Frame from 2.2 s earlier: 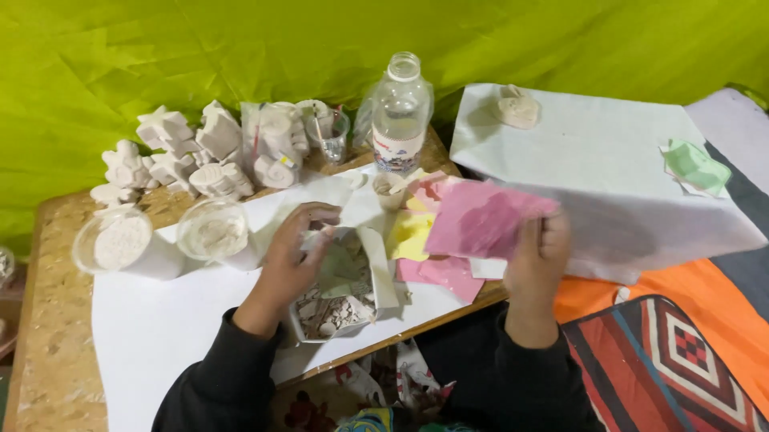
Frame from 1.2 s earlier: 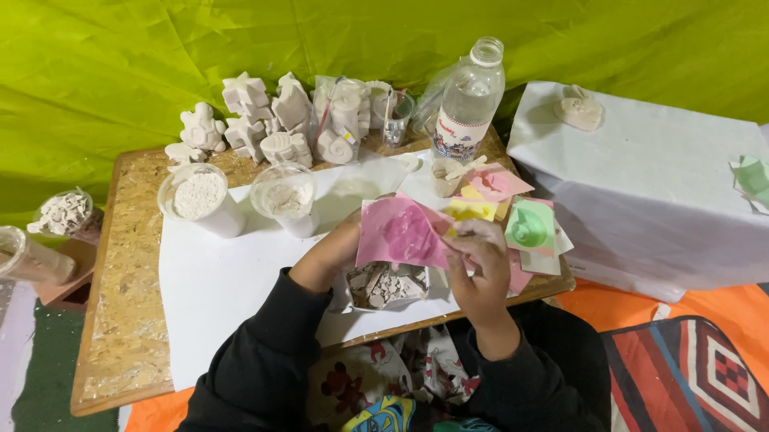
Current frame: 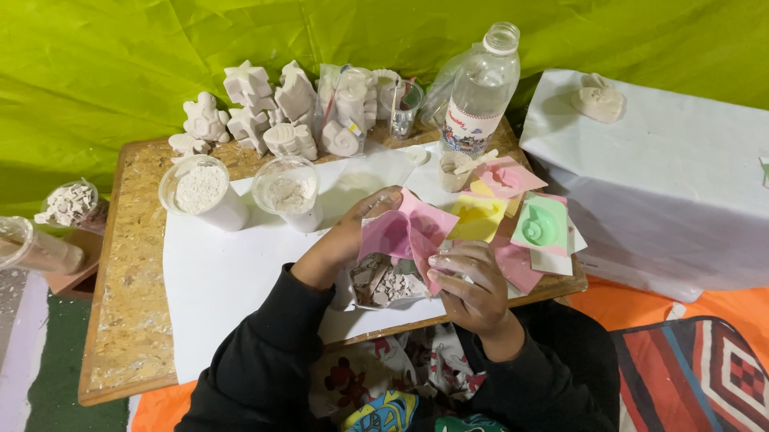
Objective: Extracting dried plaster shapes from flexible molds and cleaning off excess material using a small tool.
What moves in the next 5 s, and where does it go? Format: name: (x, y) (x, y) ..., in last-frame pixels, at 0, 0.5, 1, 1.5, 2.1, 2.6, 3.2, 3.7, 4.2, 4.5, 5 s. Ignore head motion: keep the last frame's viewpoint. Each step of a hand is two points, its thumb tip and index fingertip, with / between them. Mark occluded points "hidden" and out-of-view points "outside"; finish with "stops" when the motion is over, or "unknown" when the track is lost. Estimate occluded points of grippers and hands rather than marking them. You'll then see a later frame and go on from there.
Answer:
pink flower-shaped silicone mold: (404, 234) (431, 214) (439, 220) (451, 210) (423, 225) (419, 253) (533, 260) (507, 310) (515, 270) (494, 290) (494, 290)
left hand: (386, 197)/(401, 199) (402, 215)/(411, 198) (405, 227)/(402, 215) (406, 209)/(409, 203) (397, 210)/(407, 198) (381, 186)/(382, 168) (389, 187)/(393, 174) (395, 191)/(389, 170) (378, 180)/(375, 163) (384, 188)/(389, 170) (384, 192)/(399, 190)
right hand: (436, 274)/(426, 274) (403, 265)/(428, 248) (458, 252)/(457, 256) (486, 232)/(488, 233) (459, 239)/(461, 235) (480, 254)/(489, 255) (580, 282)/(593, 281) (540, 334)/(543, 327) (566, 269)/(539, 276) (501, 263)/(489, 256) (409, 212)/(399, 206)

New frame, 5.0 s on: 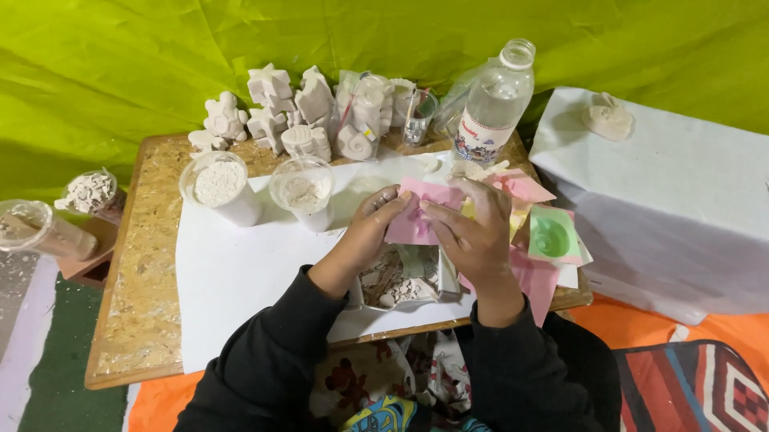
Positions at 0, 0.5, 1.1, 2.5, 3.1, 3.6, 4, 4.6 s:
left hand: (401, 195)/(414, 193) (405, 192)/(415, 200) (386, 181)/(397, 178) (409, 214)/(399, 209) (417, 217)/(406, 213) (420, 226)/(405, 221) (422, 230)/(409, 227) (399, 193)/(409, 186)
right hand: (427, 213)/(418, 207) (424, 218)/(423, 216) (426, 228)/(425, 216) (439, 211)/(447, 197) (440, 218)/(438, 217) (444, 211)/(449, 202) (447, 209)/(448, 206) (444, 210)/(448, 220)

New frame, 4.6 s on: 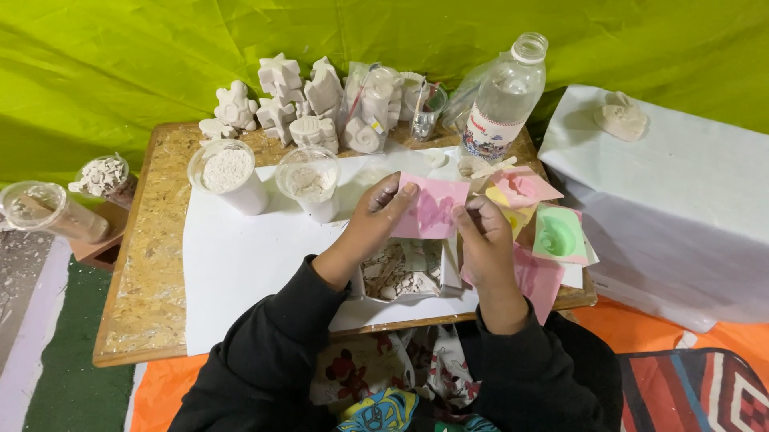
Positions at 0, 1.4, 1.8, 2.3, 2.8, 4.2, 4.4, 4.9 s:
pink star-shaped silicone mold: (429, 208) (427, 210) (428, 208) (434, 204) (440, 198) (487, 199) (488, 199) (486, 207)
white plaster star: hidden (431, 202) (430, 203) (434, 209) (419, 212) (414, 217) (413, 219) (414, 224)
left hand: (407, 186)/(419, 180) (407, 176)/(415, 191) (406, 176)/(415, 189) (405, 176)/(418, 182) (386, 171)/(427, 178) (396, 169)/(435, 174) (393, 168)/(437, 175) (401, 172)/(447, 184)
right hand: (454, 205)/(457, 215) (459, 199)/(462, 212) (470, 199)/(468, 208) (470, 196)/(472, 206) (445, 212)/(456, 216) (485, 206)/(518, 182) (480, 205)/(510, 186) (480, 206)/(504, 202)

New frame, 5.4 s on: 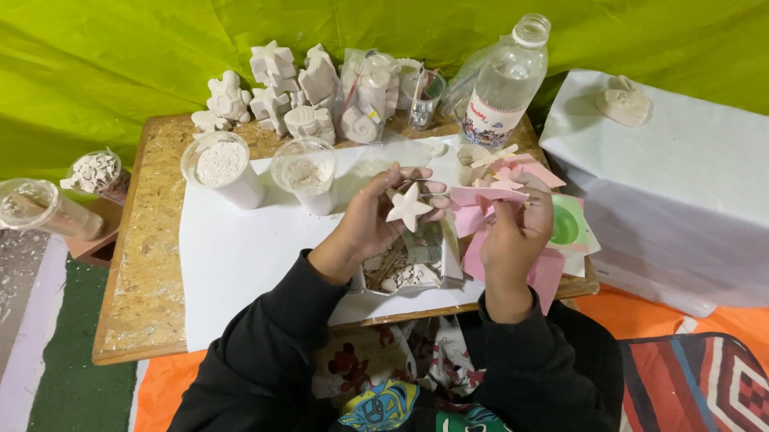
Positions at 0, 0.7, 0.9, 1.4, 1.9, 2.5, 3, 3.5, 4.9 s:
pink star-shaped silicone mold: (484, 205) (560, 222) stops
white plaster star: (408, 206) (408, 200) (406, 198) (407, 194) (406, 183) (412, 191) (409, 186) (396, 180) (400, 187)
thin wooden scraping stick: hidden hidden hidden hidden hidden (440, 242) (450, 226) (430, 221) (440, 220)
left hand: (392, 161)/(429, 169) (395, 168)/(418, 170) (395, 166)/(416, 172) (396, 168)/(408, 158) (384, 163)/(402, 153) (422, 182)/(417, 163) (428, 184)/(415, 160) (423, 177)/(403, 153) (420, 180)/(406, 160)
right hand: (497, 201)/(515, 189) (563, 227)/(570, 216) (572, 223)/(589, 217) (417, 270)/(419, 264) (442, 300)/(439, 280) (456, 243)/(452, 233) (455, 236)/(471, 244) (433, 227)/(439, 241) (446, 228)/(452, 239)

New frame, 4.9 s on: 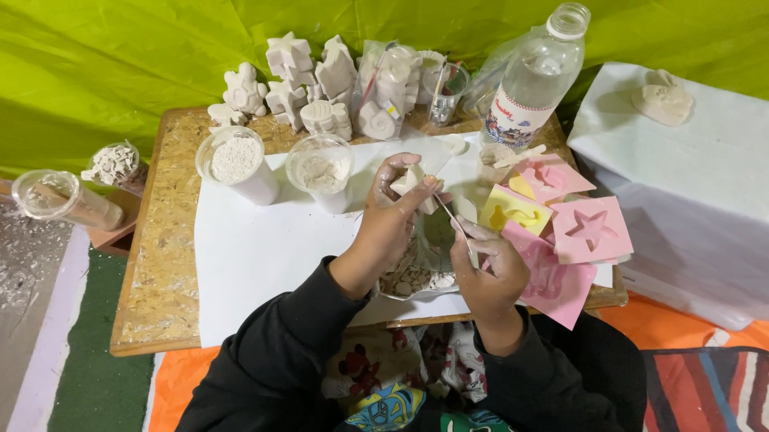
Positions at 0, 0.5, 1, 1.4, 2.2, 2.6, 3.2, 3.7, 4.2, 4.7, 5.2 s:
white plaster star: (413, 187) (418, 201) (420, 214) (425, 225) (432, 236) (431, 232) (439, 237) (437, 237) (445, 240) (453, 235) (420, 224)
thin wooden scraping stick: (454, 222) (462, 239) (450, 240) (446, 238) (443, 244) (441, 240) (446, 243) (444, 244) (451, 247) (465, 248) hidden
left hand: (434, 180)/(420, 159) (407, 165)/(412, 167) (421, 185)/(434, 176) (434, 194)/(447, 185) (455, 207)/(462, 203) (453, 200)/(457, 200) (460, 206)/(469, 207) (460, 212)/(467, 207) (465, 218)/(473, 209) (472, 227)/(476, 208) (428, 185)/(444, 181)
right hand: (461, 231)/(467, 243) (473, 243)/(491, 245) (453, 245)/(445, 230) (451, 240)/(447, 232) (451, 246)/(448, 234) (450, 243)/(445, 232) (456, 245)/(453, 236) (453, 247)/(454, 239) (464, 248)/(462, 245) (476, 250)/(471, 246) (449, 246)/(437, 223)

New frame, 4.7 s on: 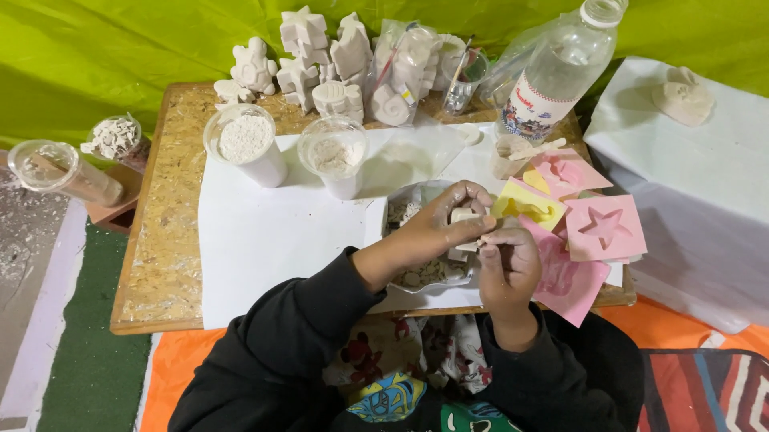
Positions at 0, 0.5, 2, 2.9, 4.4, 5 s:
white plaster star: (465, 228) (432, 216) (444, 215) (450, 227) (429, 226) (432, 241)
thin wooden scraping stick: (477, 242) hidden (471, 232) (470, 225) (478, 245) (471, 251)
left hand: (487, 221)/(490, 201) (443, 176)/(458, 172) (475, 238)/(450, 200) (468, 228)/(454, 208) (451, 180)/(461, 190) (458, 217)/(475, 208)
right hand: (488, 244)/(482, 240) (462, 239)/(450, 215) (467, 235)/(459, 226) (486, 235)/(478, 229) (465, 243)/(464, 224) (454, 236)/(454, 230)

